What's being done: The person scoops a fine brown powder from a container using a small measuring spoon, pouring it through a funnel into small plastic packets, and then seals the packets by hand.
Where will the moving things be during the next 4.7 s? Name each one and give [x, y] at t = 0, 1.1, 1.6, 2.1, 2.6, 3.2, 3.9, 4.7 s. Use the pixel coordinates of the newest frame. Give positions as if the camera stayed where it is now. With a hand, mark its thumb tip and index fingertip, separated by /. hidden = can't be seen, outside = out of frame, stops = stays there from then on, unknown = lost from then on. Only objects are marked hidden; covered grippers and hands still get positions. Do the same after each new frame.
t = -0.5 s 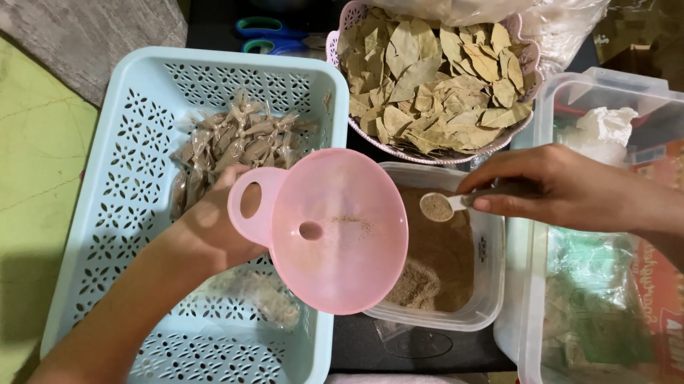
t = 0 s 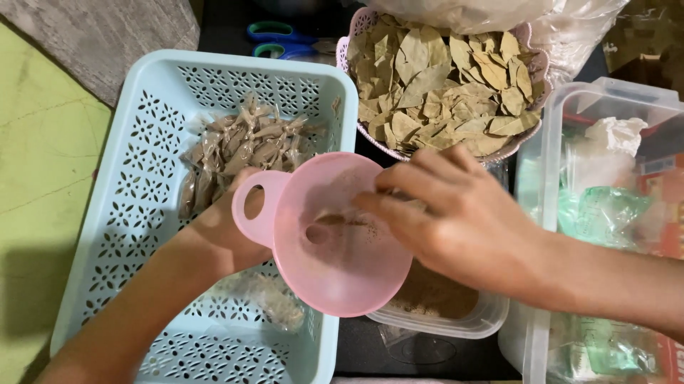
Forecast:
small white measuring spoon: [361, 208] [371, 211] [350, 226] [347, 222] [350, 213] [430, 225] [440, 257] [449, 200]
left hand: [280, 190]/[274, 195] [263, 174]/[259, 180] [260, 180]/[259, 185] [261, 230]/[281, 224] [245, 196]/[256, 198] [247, 170]/[288, 180] [251, 178]/[285, 180] [256, 174]/[277, 177]
right hand: [385, 214]/[364, 197] [409, 220]/[394, 203] [388, 227]/[375, 215] [389, 228]/[370, 222] [386, 212]/[371, 206] [486, 221]/[451, 213] [478, 244]/[440, 248] [489, 203]/[456, 189]

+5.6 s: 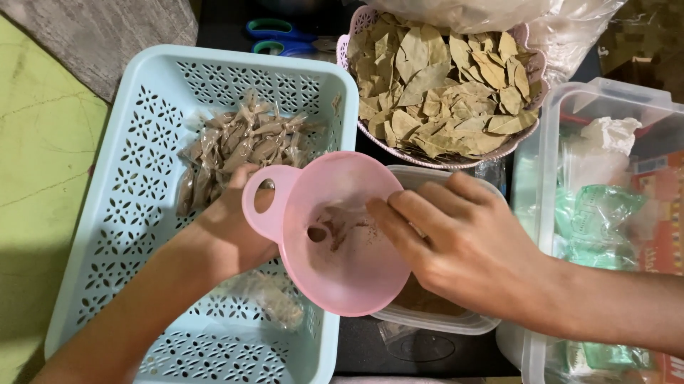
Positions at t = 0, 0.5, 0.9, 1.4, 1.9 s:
small white measuring spoon: [360, 208] [364, 210] [367, 233] [396, 184] hidden
left hand: [257, 179]/[262, 181] [251, 182]/[256, 184] [245, 188]/[255, 190] [236, 204]/[256, 204] [233, 190]/[258, 196]
right hand: [398, 218]/[375, 205] [406, 213]/[382, 202] [405, 228]/[381, 223] [461, 177]/[430, 173] [462, 221]/[422, 209]

